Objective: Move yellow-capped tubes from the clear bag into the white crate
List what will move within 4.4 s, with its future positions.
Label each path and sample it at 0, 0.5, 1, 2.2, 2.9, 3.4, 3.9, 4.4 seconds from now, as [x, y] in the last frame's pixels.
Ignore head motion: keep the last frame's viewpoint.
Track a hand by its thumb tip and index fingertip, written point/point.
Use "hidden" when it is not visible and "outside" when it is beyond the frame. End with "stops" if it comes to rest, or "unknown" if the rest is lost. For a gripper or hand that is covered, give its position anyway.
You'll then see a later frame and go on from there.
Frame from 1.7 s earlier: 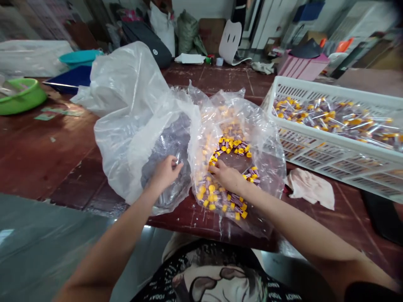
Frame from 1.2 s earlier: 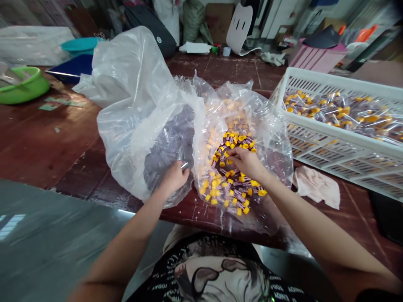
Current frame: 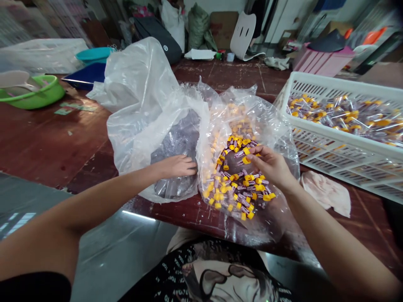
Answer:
bunch of yellow-capped tubes: [247, 154] [230, 157] [225, 170] [210, 173] [231, 175] [236, 180] [237, 182] [245, 183]
left hand: [186, 172]/[194, 177] [219, 185]/[219, 177] [232, 190]/[227, 187] [229, 184]/[221, 174] [253, 189]/[246, 176] [254, 184]/[247, 180] [258, 190]/[252, 183] [266, 193]/[258, 187]
right hand: [246, 157]/[248, 155] [245, 160]/[244, 157] [238, 168]/[232, 167] [236, 159]/[233, 159] [233, 208]/[232, 159] [234, 210]/[243, 156] [233, 204]/[235, 166] [241, 206]/[248, 167]

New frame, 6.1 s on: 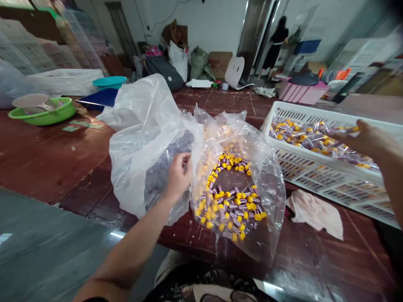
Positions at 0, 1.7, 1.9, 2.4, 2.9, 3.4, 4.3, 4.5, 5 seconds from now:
bunch of yellow-capped tubes: hidden [205, 186] [207, 189] [211, 184] [204, 190] [219, 187] [223, 203] [225, 206] [323, 141]
left hand: [190, 160]/[191, 155] [209, 194]/[211, 188] [219, 195]/[218, 191] [223, 188]/[222, 182] [216, 194]/[214, 187] [222, 184]/[218, 184] [237, 202]/[235, 197] [238, 204]/[235, 200] [197, 180]/[198, 175]

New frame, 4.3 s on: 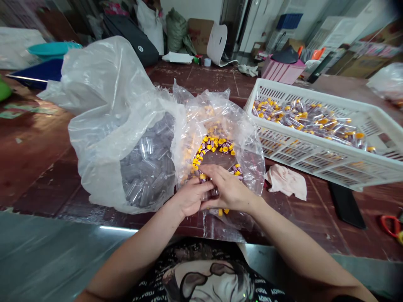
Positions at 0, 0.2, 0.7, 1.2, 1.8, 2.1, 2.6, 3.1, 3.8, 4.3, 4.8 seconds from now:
bunch of yellow-capped tubes: [207, 185] [208, 187] [299, 116] hidden hidden hidden hidden hidden hidden hidden hidden
yellow-capped tube: hidden hidden hidden hidden [216, 169] [227, 164] [205, 174] [330, 96] hidden hidden hidden
yellow-capped tube: hidden hidden hidden hidden hidden hidden hidden hidden [212, 169] [198, 178] [295, 114]
left hand: [220, 182]/[219, 178] [221, 184]/[219, 181] [179, 166]/[181, 160] [151, 164]/[154, 167] [145, 172]/[149, 172] [159, 168]/[160, 159] [205, 178]/[203, 173] [165, 174]/[161, 166] [177, 182]/[171, 179] [204, 184]/[202, 178] [145, 195]/[139, 193]
right hand: [202, 213]/[198, 170] [201, 204]/[198, 174] [277, 129]/[310, 101] [226, 169]/[221, 163] [222, 170]/[222, 171] [230, 168]/[229, 157] [215, 181]/[208, 168] [301, 119]/[318, 92] [218, 169]/[217, 171] [206, 183]/[203, 175] [284, 119]/[283, 106]

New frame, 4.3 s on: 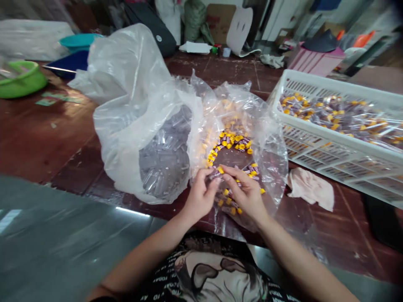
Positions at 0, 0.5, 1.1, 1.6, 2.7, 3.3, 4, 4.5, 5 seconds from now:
yellow-capped tube: [216, 173] [345, 109] hidden hidden hidden hidden hidden hidden hidden
left hand: [221, 179]/[219, 173] [161, 184]/[155, 181] [203, 183]/[206, 174] [216, 178]/[216, 171] [154, 183]/[150, 179] [191, 182]/[192, 172] [203, 175]/[200, 159] [166, 175]/[163, 164] [210, 181]/[215, 174]
right hand: [225, 179]/[221, 171] [328, 114]/[328, 98] [229, 171]/[225, 163] [225, 179]/[219, 164] [276, 142]/[298, 120] [224, 162]/[224, 163] unknown

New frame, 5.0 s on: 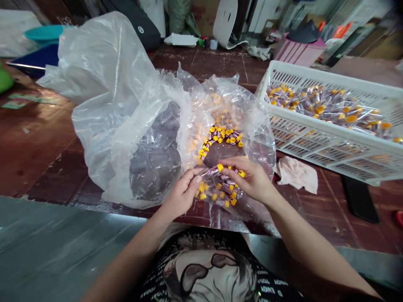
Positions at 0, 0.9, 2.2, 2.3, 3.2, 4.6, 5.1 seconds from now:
left hand: [200, 177]/[205, 171] [146, 159]/[149, 156] [206, 170]/[201, 167] [207, 171]/[203, 166] [152, 161]/[157, 158] [201, 167]/[201, 154] [150, 166]/[149, 161]
right hand: [226, 170]/[218, 163] [261, 124]/[264, 118] [214, 173]/[200, 162] [215, 174]/[200, 163] unknown

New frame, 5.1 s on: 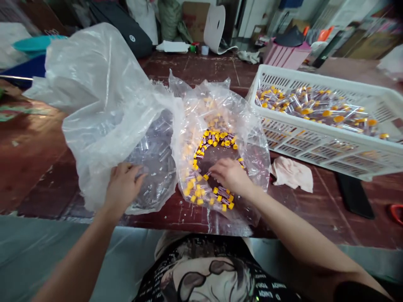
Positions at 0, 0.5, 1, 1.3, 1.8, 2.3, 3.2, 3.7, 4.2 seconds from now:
yellow-capped tube: hidden [210, 163] [202, 172] [266, 127] hidden hidden hidden hidden hidden
yellow-capped tube: hidden hidden hidden hidden hidden [206, 155] [215, 172] hidden hidden
left hand: [144, 174]/[144, 169] [180, 176]/[179, 171] [203, 176]/[200, 173] [188, 162]/[187, 150] [144, 166]/[141, 161] [179, 178]/[181, 169] [216, 182]/[215, 164] [155, 165]/[154, 161] [185, 175]/[185, 165]
right hand: [215, 170]/[212, 169] [216, 169]/[213, 156] [214, 180]/[205, 165] [276, 132]/[282, 118] [214, 167]/[210, 165] [214, 156]/[214, 154] [225, 171]/[221, 161] [241, 148]/[237, 149] [226, 163]/[228, 162]

